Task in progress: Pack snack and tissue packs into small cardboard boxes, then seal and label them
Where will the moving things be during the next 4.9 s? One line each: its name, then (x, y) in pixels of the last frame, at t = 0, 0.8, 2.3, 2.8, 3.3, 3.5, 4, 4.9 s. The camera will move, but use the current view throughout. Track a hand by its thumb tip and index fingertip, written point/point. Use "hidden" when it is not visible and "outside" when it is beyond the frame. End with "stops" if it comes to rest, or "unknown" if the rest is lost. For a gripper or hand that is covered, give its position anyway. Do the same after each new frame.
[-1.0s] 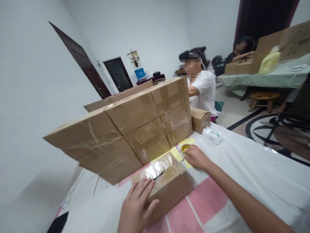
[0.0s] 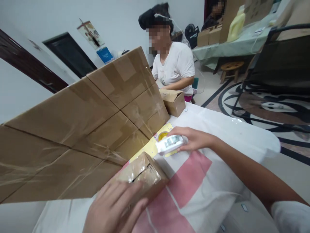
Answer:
small taped cardboard box: (140, 181) (132, 192) (132, 192) (132, 192) (132, 192) (132, 192) (132, 186) (137, 191)
white handheld label printer: (171, 143) (172, 147) (186, 119) (186, 123) stops
small white label sticker: hidden hidden (127, 144) (125, 177) (117, 192) (114, 196) (118, 176) (125, 180)
left hand: (142, 202)/(145, 185) (165, 155)/(157, 157) (132, 143)/(129, 140) (126, 184)/(127, 174) (115, 200)/(113, 184) (115, 202)/(111, 187) (135, 201)/(122, 171) (126, 213)/(127, 186)
right hand: (178, 151)/(167, 137) (179, 154)/(168, 143) (186, 123)/(191, 118) (142, 167)/(141, 158) (121, 189)/(119, 192) (114, 194)/(114, 196) (116, 182)/(120, 184) (127, 179)/(130, 181)

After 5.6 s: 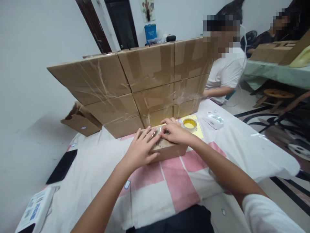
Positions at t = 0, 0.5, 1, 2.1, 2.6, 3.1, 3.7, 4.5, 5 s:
small taped cardboard box: (163, 144) (162, 144) (166, 142) (170, 142) (242, 91) (212, 98) (195, 101) stops
small cardboard box with handwriting: (81, 122) (81, 122) (81, 122) (81, 122) (81, 122) (81, 122) (80, 115) (70, 116) (69, 113)
left hand: (157, 152)/(161, 135) (158, 152)/(163, 140) (158, 152)/(163, 142) (157, 139)/(157, 136) (155, 142)/(153, 146) (149, 139)/(148, 144) (95, 122)/(69, 128) (87, 123)/(65, 127) (88, 121)/(65, 123)
right hand: (162, 135)/(163, 137) (163, 135)/(163, 133) (186, 147)/(177, 123) (185, 153)/(188, 129) (236, 103)/(270, 91) (208, 93)/(226, 88) (92, 140)/(88, 136) (92, 117)/(97, 108) (85, 115)/(88, 112)

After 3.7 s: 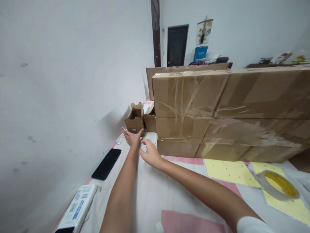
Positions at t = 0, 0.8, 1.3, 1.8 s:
small cardboard box with handwriting: (135, 119) (126, 118) (127, 115) (119, 133)
blue snack pack: hidden (144, 114) (143, 114) (141, 138)
left hand: (142, 129)/(122, 128) (135, 127)/(119, 125) (137, 126)/(121, 123) (132, 161)/(101, 144)
right hand: (141, 151)/(139, 145) (140, 122)/(146, 115) (137, 119)/(139, 117) (133, 149)/(131, 145)

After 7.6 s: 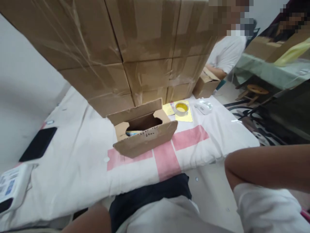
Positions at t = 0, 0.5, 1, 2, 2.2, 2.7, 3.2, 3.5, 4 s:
white handheld label printer: (203, 107) (203, 107) (203, 107) (203, 107) (203, 107) (205, 104) (194, 113) (187, 124) (186, 129)
small cardboard box with handwriting: (143, 131) (143, 131) (143, 131) (146, 131) (146, 129) (144, 122) (156, 113) (153, 108) (153, 108)

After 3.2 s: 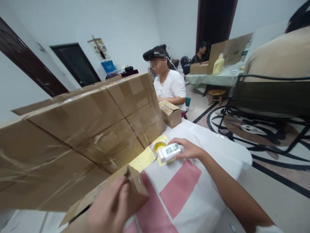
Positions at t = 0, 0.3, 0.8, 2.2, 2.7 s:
white handheld label printer: (170, 152) (167, 171) (169, 177) (165, 173) (166, 173)
small cardboard box with handwriting: (111, 201) (102, 201) stops
left hand: (127, 190)/(126, 178) (164, 172)/(160, 177) (163, 179)/(163, 185) (158, 182)/(155, 183) (157, 183)/(154, 185)
right hand: (175, 158)/(169, 146) (173, 180)/(162, 167) (176, 185)/(163, 172) (174, 180)/(163, 166) (175, 179)/(163, 166)

